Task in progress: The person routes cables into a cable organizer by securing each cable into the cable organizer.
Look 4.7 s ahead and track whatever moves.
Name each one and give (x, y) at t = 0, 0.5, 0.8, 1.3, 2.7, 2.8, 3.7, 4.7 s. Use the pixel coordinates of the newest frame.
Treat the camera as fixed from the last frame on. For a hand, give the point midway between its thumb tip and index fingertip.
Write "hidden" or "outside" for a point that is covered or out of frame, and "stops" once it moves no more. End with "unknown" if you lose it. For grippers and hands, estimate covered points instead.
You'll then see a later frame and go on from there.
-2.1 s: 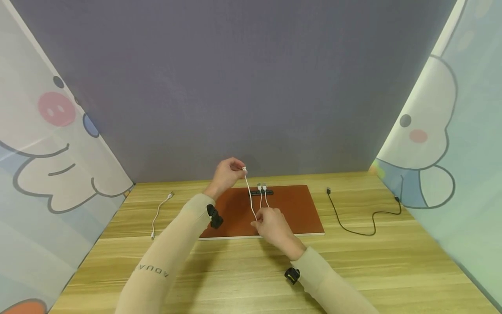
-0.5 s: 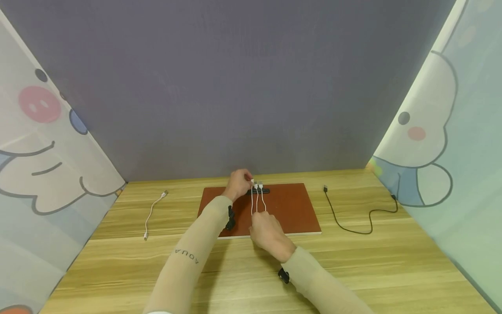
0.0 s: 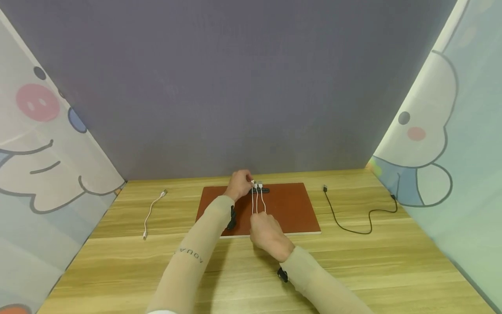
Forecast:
left hand: (253, 184) (253, 185) (253, 184) (243, 184) (203, 179) (199, 178) (169, 193) (183, 202)

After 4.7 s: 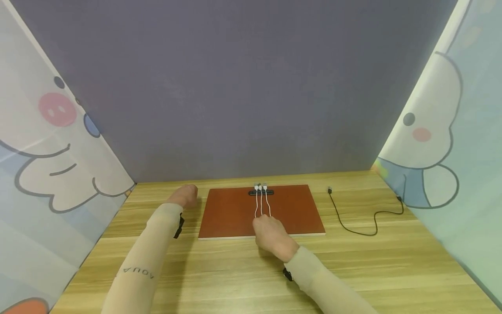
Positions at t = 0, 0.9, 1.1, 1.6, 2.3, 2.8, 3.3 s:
short white USB cable: hidden (200, 226) (206, 224) (218, 223) (237, 217) (243, 214) (245, 206)
left hand: (190, 203) (216, 203) (221, 202) (231, 200) (242, 190) (245, 183) (243, 175)
right hand: (259, 241) (258, 237) (256, 236) (246, 231) (237, 225) stops

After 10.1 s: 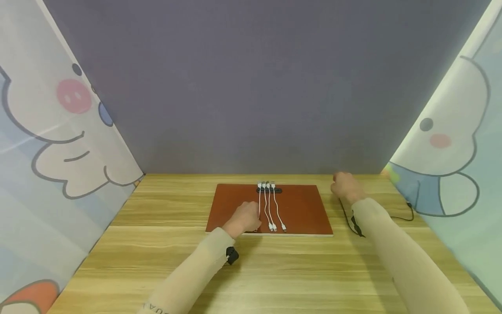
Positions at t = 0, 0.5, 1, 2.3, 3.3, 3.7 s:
black USB cable: (392, 217) (392, 217) (393, 217) (346, 240) (332, 241) (329, 240)
left hand: (254, 226) (255, 226) (257, 227) (259, 223) (315, 223) (310, 219)
right hand: (337, 183) (343, 193) (341, 193) (319, 187) (302, 179) (301, 175)

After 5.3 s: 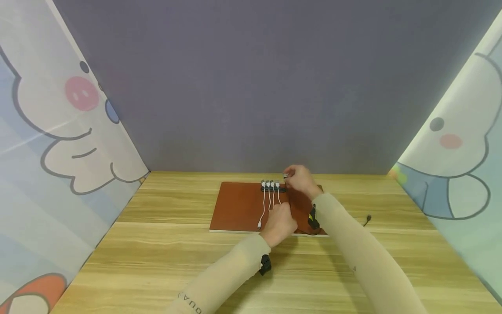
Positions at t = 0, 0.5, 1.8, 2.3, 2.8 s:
left hand: (292, 226) (289, 227) (294, 229) (282, 221) (265, 222)
right hand: (285, 177) (281, 181) (283, 183) (284, 188) (286, 214)

